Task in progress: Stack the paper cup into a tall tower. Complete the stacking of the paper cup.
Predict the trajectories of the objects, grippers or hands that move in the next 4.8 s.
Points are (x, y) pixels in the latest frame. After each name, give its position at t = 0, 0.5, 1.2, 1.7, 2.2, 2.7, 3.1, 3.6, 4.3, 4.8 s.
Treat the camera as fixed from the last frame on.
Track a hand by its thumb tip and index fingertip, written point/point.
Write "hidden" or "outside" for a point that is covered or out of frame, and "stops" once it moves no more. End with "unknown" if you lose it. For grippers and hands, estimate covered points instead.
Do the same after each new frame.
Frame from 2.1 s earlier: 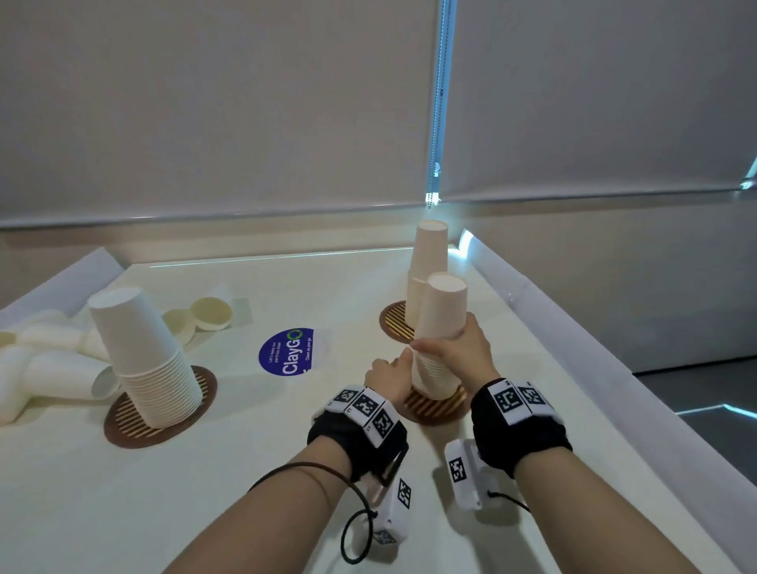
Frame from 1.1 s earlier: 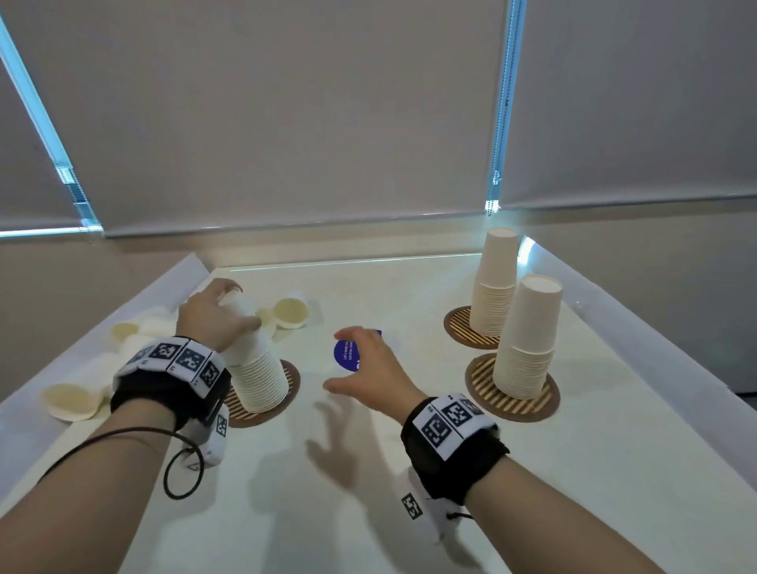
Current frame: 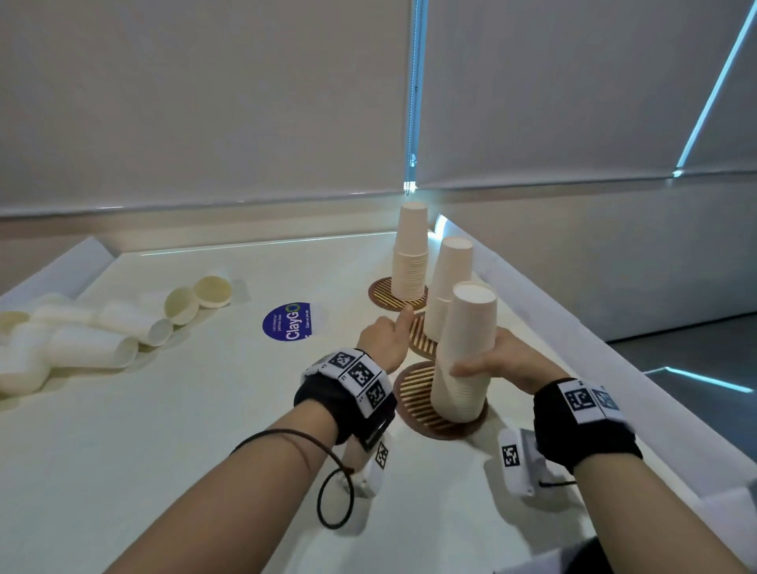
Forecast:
stack of white paper cups: (464, 353) (503, 348) (507, 343) (464, 306) stops
round striped brown coaster: (440, 400) (489, 395) (491, 388) stops
white paper cup: (92, 348) (92, 348) (92, 348) (92, 348) (148, 334) (197, 321) (253, 313) (274, 314) (264, 290) (408, 221)
white paper cup: (136, 322) (136, 322) (136, 322) (136, 322) (136, 322) (136, 322) (136, 322) (153, 290) (211, 280) (375, 235)
left hand: (409, 308)/(397, 330) (435, 406)/(441, 393) (419, 387)/(431, 349) (310, 327)/(314, 331) (157, 334)/(92, 323) (181, 285)/(182, 287) (150, 315)/(115, 315) (179, 295)/(123, 281) (207, 265)/(213, 294) (369, 238)/(381, 241)
right hand: (451, 373)/(442, 335) (485, 363)/(481, 330) (483, 296)/(514, 269) (353, 242)/(353, 234) (234, 313)/(236, 321) (182, 346)/(200, 302) (252, 338)/(259, 301) (273, 329)/(278, 296) (258, 301)/(276, 273) (369, 222)/(414, 216)

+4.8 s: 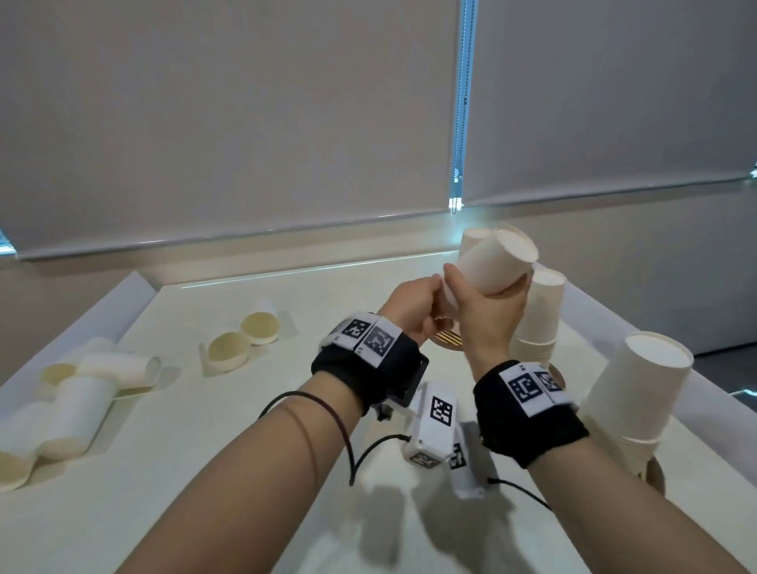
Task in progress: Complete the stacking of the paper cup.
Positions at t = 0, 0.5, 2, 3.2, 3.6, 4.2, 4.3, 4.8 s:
white paper cup: (494, 263) (564, 268) hidden hidden hidden hidden hidden hidden
white paper cup: (227, 349) (227, 349) (345, 335) (582, 245) (567, 242) hidden hidden hidden
white paper cup: (77, 415) (77, 415) (77, 415) (77, 415) (79, 408) (81, 398) (91, 399) (229, 374)
left hand: (441, 281)/(456, 283) (256, 341)/(250, 326) (231, 320)/(237, 313) (300, 343)/(307, 338) (138, 375)/(93, 371) (119, 419)/(56, 413) (106, 427)/(56, 419) (200, 355)/(210, 365)
right hand: (446, 265)/(498, 255) (526, 280)/(583, 275) (344, 357)/(349, 312) (532, 257)/(598, 253) (521, 266)/(582, 257) (426, 281)/(467, 242) (374, 305)/(393, 266) (241, 416)/(249, 348)

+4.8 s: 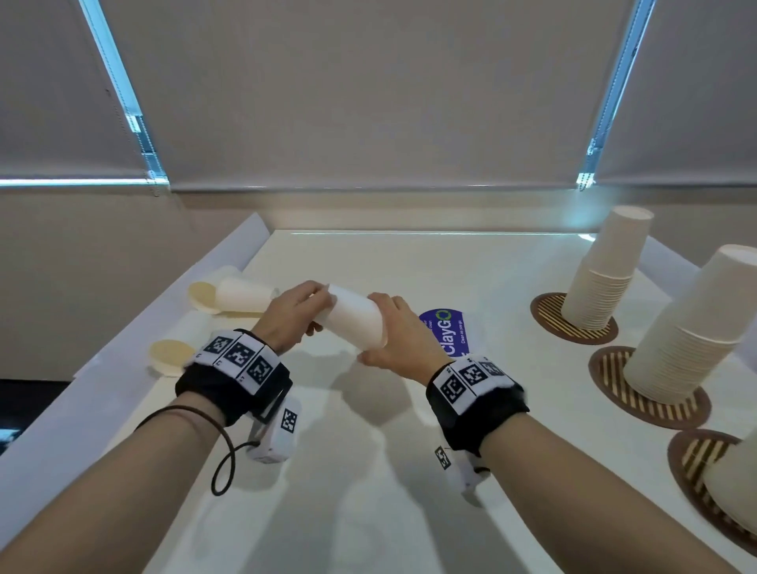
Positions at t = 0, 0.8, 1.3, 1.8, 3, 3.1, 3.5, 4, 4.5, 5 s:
white paper cup: (351, 317) (394, 349) (431, 323) (435, 322) (405, 306) (405, 308) (409, 320) (411, 310) hidden hidden
white paper cup: (180, 346) (303, 333) (387, 367) (394, 352) (393, 297) (392, 300) (398, 314) (402, 301) (494, 409) (572, 407)
white paper cup: (207, 291) (207, 291) (207, 291) (207, 291) (225, 287) (234, 287) (251, 297) (282, 266) (444, 295) (444, 332)
left hand: (334, 294)/(337, 306) (277, 317)/(296, 305) (399, 351)/(385, 342) (391, 376)/(381, 331) (253, 297)/(253, 301) (263, 303)/(263, 309) (251, 299)/(241, 273) (262, 255)/(259, 250) (437, 342)/(422, 303) (477, 319)/(453, 309)
right hand: (356, 358)/(367, 297) (408, 334)/(397, 318) (397, 374)/(396, 343) (470, 304)/(442, 291) (425, 290)/(409, 274) (424, 292)/(407, 277) (428, 301)/(406, 291) (438, 294)/(420, 280) (435, 317)/(436, 327) (605, 322)/(581, 345)

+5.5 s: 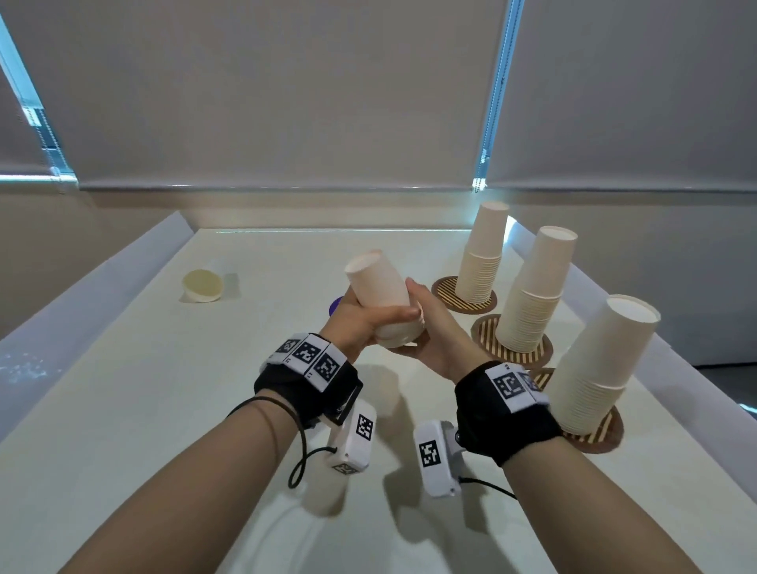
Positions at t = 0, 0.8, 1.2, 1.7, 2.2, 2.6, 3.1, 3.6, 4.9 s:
white paper cup: (378, 288) (635, 298) (632, 306) hidden hidden hidden hidden hidden hidden
white paper cup: (203, 284) (203, 284) (203, 284) (203, 284) (175, 235) (229, 233) (385, 213) (570, 171) hidden
left hand: (419, 311)/(399, 284) (607, 348)/(600, 292) (490, 330)/(488, 318) (207, 278)/(207, 281) (183, 277)/(165, 271) (196, 261)/(193, 260) (373, 256)/(387, 257) (543, 226)/(538, 187) (522, 398)/(524, 376)
right hand: (406, 280)/(384, 296) (597, 297)/(648, 281) (572, 287)/(668, 266) (342, 277)/(341, 271) (311, 292)/(309, 290) (305, 291)/(309, 280) (360, 242)/(390, 230) (526, 173)/(589, 159) (569, 204)/(595, 167)

